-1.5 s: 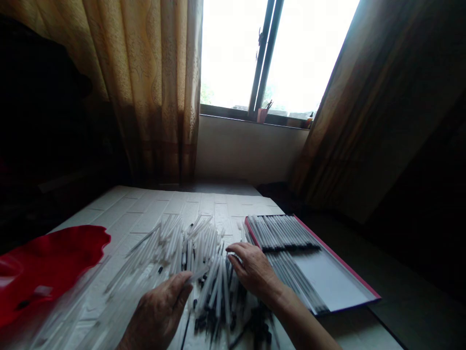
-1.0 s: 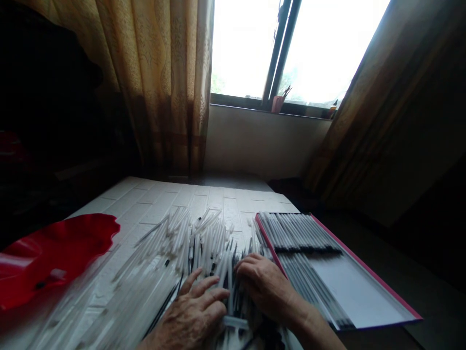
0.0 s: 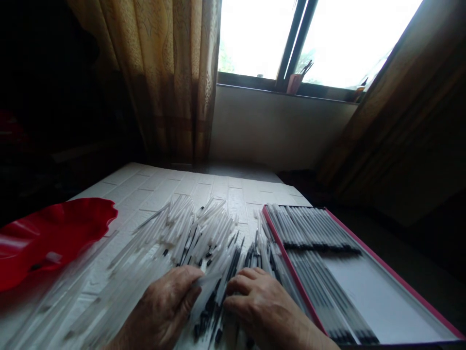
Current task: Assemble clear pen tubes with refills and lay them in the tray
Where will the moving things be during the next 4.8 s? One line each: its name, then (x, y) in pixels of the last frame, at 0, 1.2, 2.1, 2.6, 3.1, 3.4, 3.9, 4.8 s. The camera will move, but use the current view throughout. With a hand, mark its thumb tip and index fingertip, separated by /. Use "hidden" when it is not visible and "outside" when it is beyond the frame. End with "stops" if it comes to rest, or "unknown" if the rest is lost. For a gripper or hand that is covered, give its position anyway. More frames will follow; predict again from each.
clear pen tube: (202, 282) (200, 281) (211, 285) (211, 290) (213, 296) (213, 297) (212, 298) (211, 293)
black ink refill: hidden (247, 267) (224, 283) hidden hidden hidden hidden hidden
left hand: (200, 289)/(210, 282) (200, 293)/(211, 277) (204, 302)/(215, 288) (204, 299)/(215, 292) unknown
right hand: (226, 315)/(233, 320) (294, 246)/(288, 245) (242, 298)/(230, 294) (246, 332)/(246, 329) (243, 302)/(234, 299) (240, 299)/(233, 295) (235, 300)/(229, 294) (236, 288)/(234, 293)

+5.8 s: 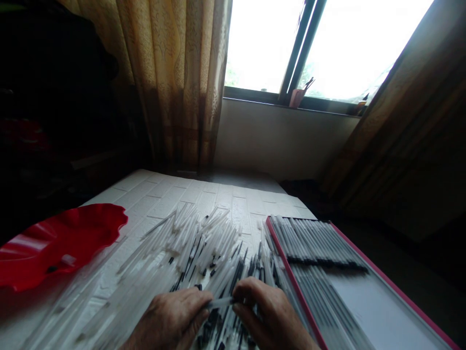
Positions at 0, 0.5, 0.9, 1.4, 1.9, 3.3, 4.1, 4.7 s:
clear pen tube: (215, 304) (214, 301) (216, 306) (216, 305) (216, 304) (242, 288) (254, 262) (249, 267)
left hand: (206, 312)/(215, 308) (207, 309)/(217, 306) (207, 312)/(217, 309) (208, 312)/(214, 311) (208, 312)/(214, 313) (204, 306)/(203, 313) (183, 269)/(187, 273) (89, 331)/(91, 330)
right hand: (240, 306)/(238, 308) (237, 307)/(236, 302) (237, 301)/(241, 315) (237, 303)/(237, 311) (238, 303)/(237, 310) (251, 290)/(248, 295) (263, 269)/(255, 264) (259, 276)/(251, 271)

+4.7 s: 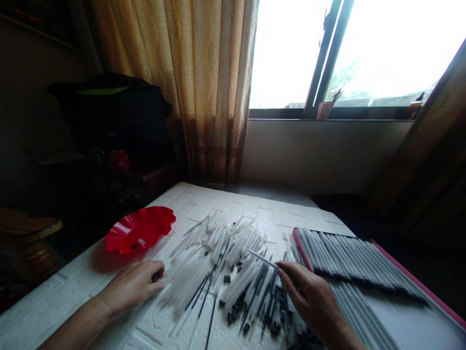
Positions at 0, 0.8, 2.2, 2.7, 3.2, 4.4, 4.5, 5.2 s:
clear pen tube: (271, 263) (261, 260) (243, 275) (240, 274) (241, 272) (391, 316) (389, 321) (356, 309)
clear pen cap: (162, 278) (225, 266) (229, 287) (226, 286) (229, 285) (369, 291) (369, 296) hidden
left hand: (159, 285)/(159, 286) (227, 261)/(229, 262) (225, 286)/(232, 285) (227, 284)/(229, 294) (231, 282)/(231, 296) (219, 270)/(223, 261) (214, 265)/(217, 254) (181, 227)/(183, 226)
right hand: (279, 271)/(273, 268) (269, 277)/(260, 277) (255, 299)/(255, 313) (250, 297)/(252, 319) (252, 297)/(251, 311) (412, 334)/(406, 339) (405, 333)/(398, 337) (352, 301)/(347, 298)

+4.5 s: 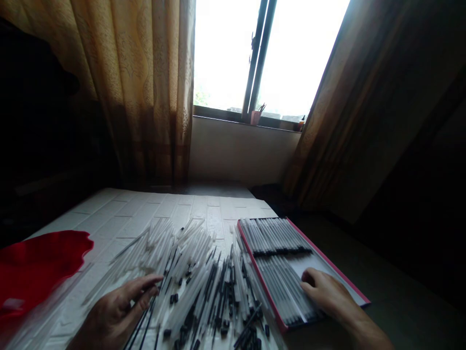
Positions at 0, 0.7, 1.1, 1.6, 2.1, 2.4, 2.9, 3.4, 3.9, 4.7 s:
clear pen tube: (299, 283) (281, 286) (281, 286) (281, 286) (281, 286) hidden hidden hidden hidden hidden
clear pen tube: hidden hidden hidden (188, 305) (212, 287) (213, 288) (210, 300) (207, 299) (188, 334) (180, 339)
black ink refill: (157, 336) (157, 336) (157, 336) (157, 336) (157, 336) outside (148, 312) (140, 291) (144, 300) (156, 316)
left hand: (153, 296)/(159, 279) (98, 261)/(103, 257) (110, 268)/(115, 268) (130, 279)/(136, 280) outside outside (152, 314)/(157, 322) (143, 292)/(152, 290) (146, 284)/(149, 289) (161, 304)/(168, 306)
right hand: (305, 282)/(302, 286) (278, 273)/(275, 271) (209, 309)/(199, 315) (188, 318)/(182, 325) (217, 270)/(219, 257) (216, 271)/(215, 262) (208, 288)/(203, 280) (203, 301)/(192, 299) (185, 340)/(177, 340) (180, 341)/(174, 349)

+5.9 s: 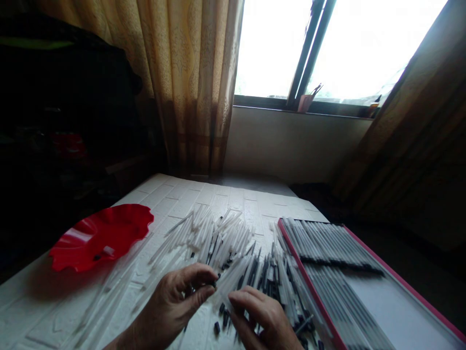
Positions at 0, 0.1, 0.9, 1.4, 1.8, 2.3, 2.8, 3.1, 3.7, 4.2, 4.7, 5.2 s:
small black pen end plug: (218, 276) (217, 288) (220, 293) (219, 297) (218, 297) (219, 297) (218, 296) (217, 296) (218, 298) (218, 297) (220, 302) (220, 302)
left hand: (213, 286)/(216, 282) (215, 291)/(218, 285) (215, 298)/(222, 298) (216, 300)/(223, 302) (216, 300)/(222, 301) (215, 301)/(221, 301) (213, 301)/(220, 301) (214, 300)/(218, 300) (214, 302)/(220, 303) (215, 302)/(220, 300) (218, 303)/(218, 312) (218, 301)/(218, 311)
right hand: (235, 313)/(224, 308) (233, 314)/(221, 308) (238, 310)/(224, 296) (237, 306)/(230, 304) (237, 306)/(235, 304) (237, 308)/(233, 299) (238, 306)/(234, 296) (240, 303)/(232, 302) (239, 308)/(234, 294) (239, 305)/(233, 306) (240, 308)/(234, 308) (239, 307)/(236, 310)

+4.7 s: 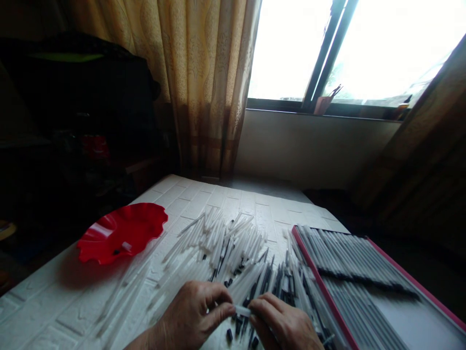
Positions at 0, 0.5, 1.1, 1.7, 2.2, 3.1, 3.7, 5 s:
clear pen tube: (253, 315) (253, 315) (264, 303) (279, 292) (285, 284) (262, 290) (252, 311) (257, 290)
small black pen end plug: (233, 307) (234, 307) (243, 286) (301, 268) (322, 272) (303, 279) hidden hidden
clear pen cap: hidden hidden hidden (168, 265) (207, 273) (226, 299) (229, 304) (232, 293)
left hand: (231, 308)/(231, 317) (232, 306)/(231, 316) (187, 262)/(187, 265) (161, 271)/(164, 277) (205, 278)/(209, 279) (226, 305)/(232, 306) (229, 303)/(230, 314) (232, 288)/(230, 303)
right hand: (254, 315)/(248, 315) (254, 315)/(249, 317) (265, 303)/(256, 302) (282, 286)/(276, 286) (295, 279)/(290, 275) (279, 283)/(275, 286) (267, 322)/(265, 336) (279, 285)/(273, 285)

